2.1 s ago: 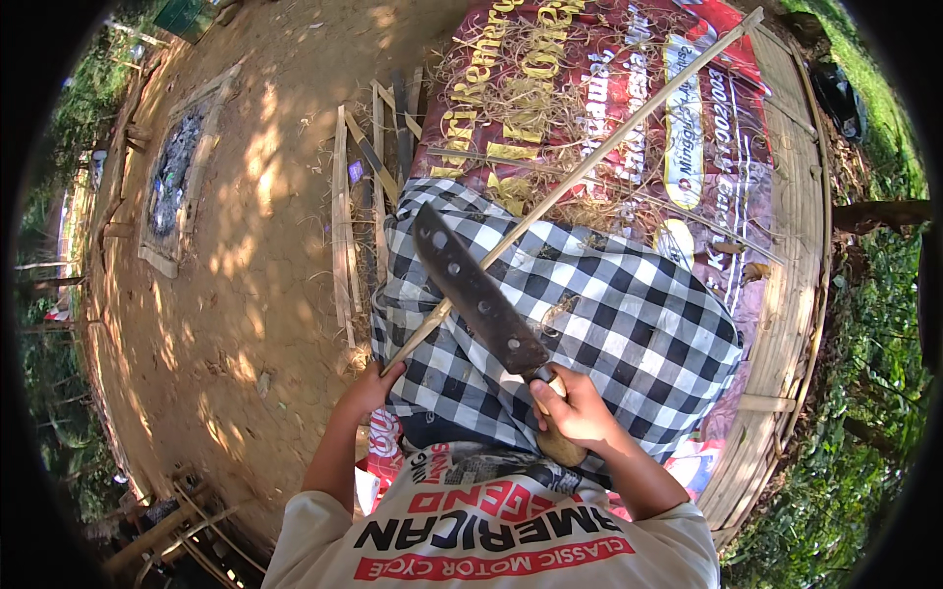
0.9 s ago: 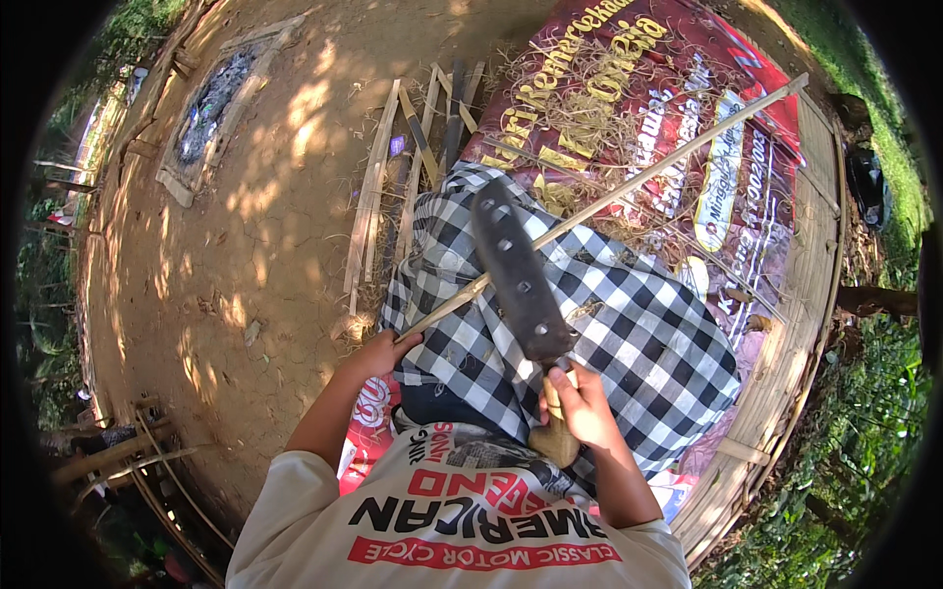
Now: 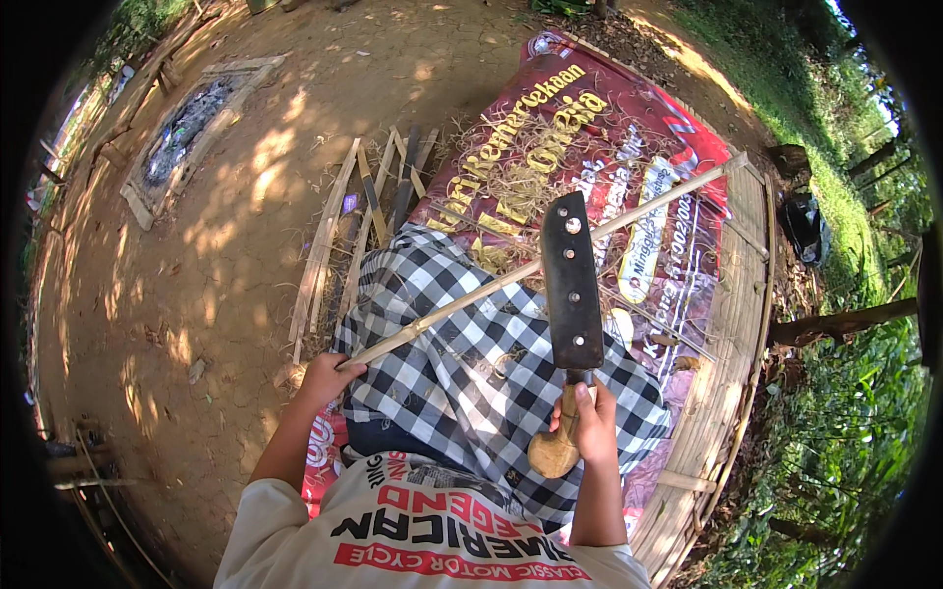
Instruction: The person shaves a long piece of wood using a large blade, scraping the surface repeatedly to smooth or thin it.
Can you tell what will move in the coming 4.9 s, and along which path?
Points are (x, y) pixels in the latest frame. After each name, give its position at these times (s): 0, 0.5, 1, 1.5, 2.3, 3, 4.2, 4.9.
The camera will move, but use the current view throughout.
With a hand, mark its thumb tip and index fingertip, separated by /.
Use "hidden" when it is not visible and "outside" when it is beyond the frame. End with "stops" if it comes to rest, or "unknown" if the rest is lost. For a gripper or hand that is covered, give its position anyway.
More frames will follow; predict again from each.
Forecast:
large perforated blade with wooden handle: (573, 314) (541, 298) (520, 295) (465, 324) (564, 285) (519, 315) (604, 376) (643, 396)
long thin bamboo strip: (516, 275) (505, 258) (512, 275) (501, 292) (506, 283) (490, 296) (476, 234) (455, 336)
left hand: (364, 369)/(350, 369) (375, 351)/(358, 359) (377, 353)/(353, 359) (379, 353)/(353, 359) (383, 354)/(356, 357) (383, 352)/(356, 352) (530, 283)/(534, 304) (552, 383)/(548, 389)
right hand: (577, 381)/(565, 388) (542, 362)/(541, 368) (523, 354)/(526, 362) (487, 383)/(492, 386) (549, 346)/(542, 360) (509, 374)/(509, 381) (571, 426)/(569, 419) (631, 420)/(621, 411)

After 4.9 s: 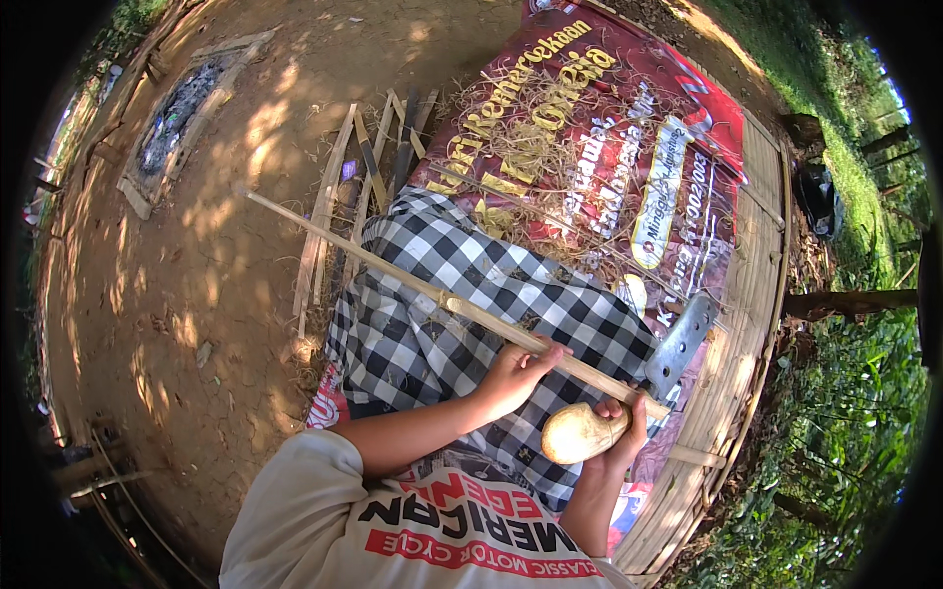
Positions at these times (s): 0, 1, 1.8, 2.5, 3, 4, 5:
large perforated blade with wooden handle: (660, 373) (740, 378) (547, 242) (501, 235) (599, 235) (496, 263) (478, 297)
long thin bamboo strip: (460, 306) (522, 268) (459, 257) (483, 286) (481, 286) (491, 259) (480, 270)
left hand: (564, 357)/(560, 363) (381, 322)/(361, 329) (507, 249)/(503, 253) (531, 273)/(519, 280) (502, 277)/(497, 274) (377, 340)/(361, 367) (386, 344)/(368, 362)
right hand: (647, 398)/(636, 387) (691, 379)/(702, 374) (483, 353)/(526, 330) (461, 334)/(510, 295) (561, 311)/(581, 300) (513, 348)/(542, 321) (512, 332)/(544, 313)

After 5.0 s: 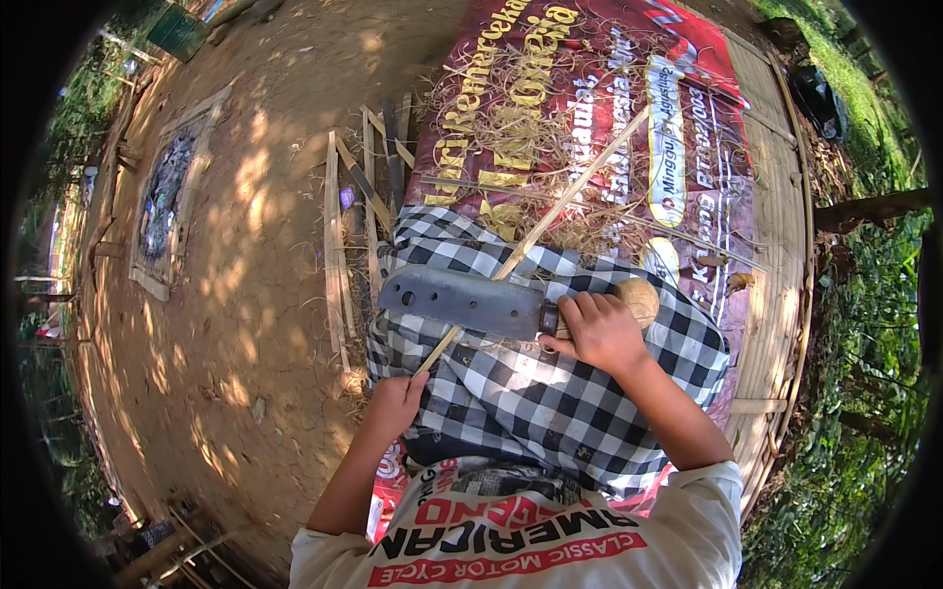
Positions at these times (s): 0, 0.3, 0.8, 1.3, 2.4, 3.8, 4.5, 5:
large perforated blade with wooden handle: (504, 309) (631, 209) (497, 295) (527, 254) (533, 232) (532, 226) (546, 229) (658, 153)
long thin bamboo strip: (501, 275) (508, 270) (491, 242) (507, 239) (525, 224) (527, 217) (533, 217) (536, 226)
left hand: (425, 375)/(414, 394) (419, 378)/(405, 400) (418, 358)/(408, 381) (425, 354)/(413, 375) stops
right hand: (547, 337)/(575, 310) (637, 262)/(667, 255) (537, 338)/(564, 305) (555, 296)/(589, 278) (559, 276)/(591, 256) (576, 262)/(605, 238) (571, 278)/(603, 256) (658, 205)/(688, 207)

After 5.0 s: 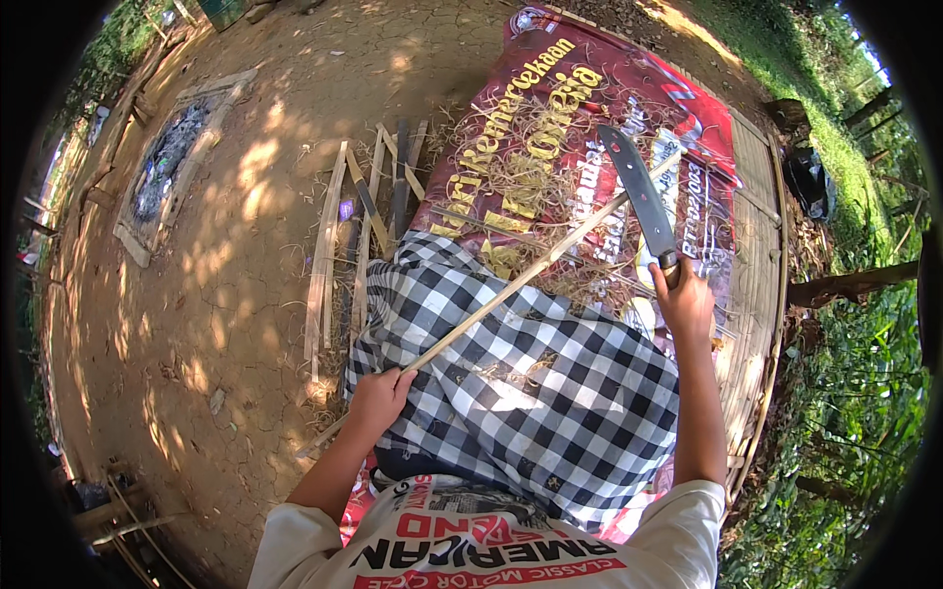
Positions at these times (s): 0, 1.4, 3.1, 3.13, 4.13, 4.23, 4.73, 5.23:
large perforated blade with wooden handle: (653, 221) (616, 233) (608, 226) (583, 231) (493, 285) (476, 309) (494, 300) (508, 279)
long thin bamboo strip: (532, 271) (526, 269) (514, 262) (513, 262) (512, 256) (509, 263) (508, 264) (513, 251)
left hand: (413, 373)/(398, 386) (400, 356)/(377, 377) unknown
right hand: (645, 267)/(672, 272) (606, 285)/(633, 283) (598, 278)/(626, 278) (581, 287)/(611, 283) (522, 321)/(554, 305) (517, 329)/(547, 308) (538, 318)/(569, 299) (537, 321)/(567, 304)

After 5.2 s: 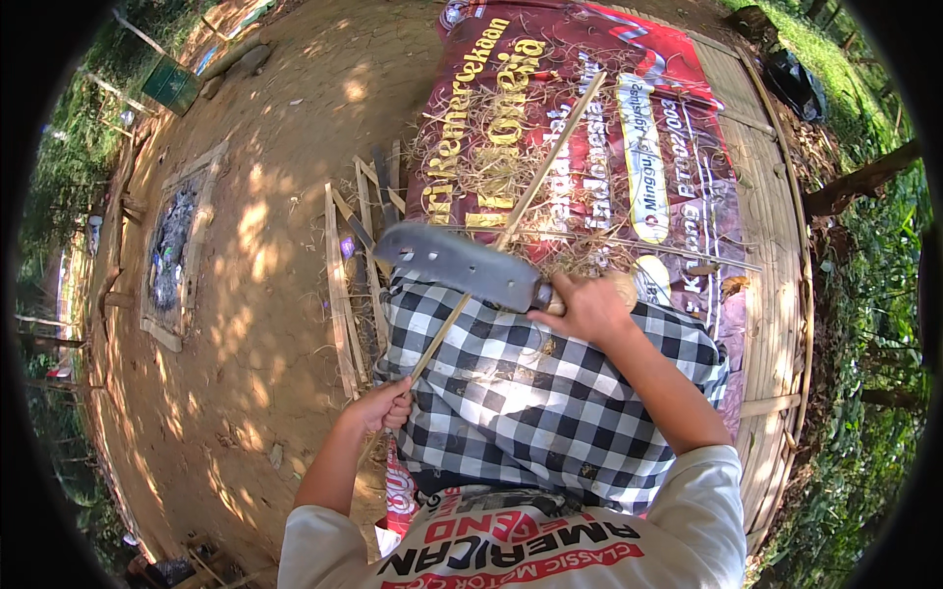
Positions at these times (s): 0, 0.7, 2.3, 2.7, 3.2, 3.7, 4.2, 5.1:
large perforated blade with wooden handle: (495, 278) (497, 327) (622, 182) (571, 240) (612, 224) (624, 202) (636, 191) (615, 195)
long thin bamboo strip: (500, 246) (465, 256) (486, 294) (485, 298) (504, 315) (497, 297) (504, 298) (499, 292)
left hand: (407, 374)/(389, 402) (404, 372)/(392, 400) (410, 414)/(407, 417) (396, 416)/(391, 424) (403, 415)/(393, 420) (406, 416)/(397, 414) stops
right hand: (534, 312)/(563, 286) (534, 361)/(565, 334) (644, 208)/(628, 241) (601, 262)/(595, 297) (622, 253)/(620, 273) (618, 277)/(624, 274) (623, 260)/(630, 259) (629, 277)/(633, 267)

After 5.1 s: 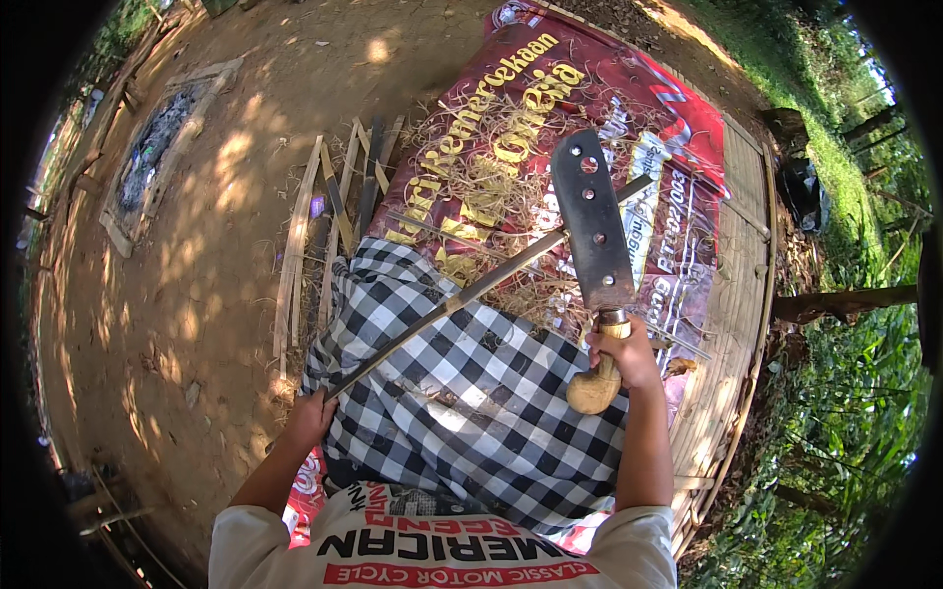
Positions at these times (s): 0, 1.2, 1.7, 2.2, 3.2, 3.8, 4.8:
large perforated blade with wooden handle: (601, 256) (635, 262) (633, 248) (638, 246) (580, 269) (585, 264) (560, 267)
long thin bamboo strip: (454, 305) (463, 292) (465, 300) (466, 300) (465, 295) (475, 279) (478, 274)
left hand: (333, 400)/(325, 398) (337, 397)/(331, 398) (338, 399)/(331, 404) (338, 399)/(331, 398) (332, 389)/(325, 388) (341, 383)/(332, 385) (342, 378)/(331, 386)
right hand: (588, 338)/(595, 330) (611, 353)/(634, 335) (602, 339)/(619, 329) (609, 337)/(624, 323) (587, 355)/(601, 336) (581, 353)/(599, 329) (567, 355)/(577, 331)

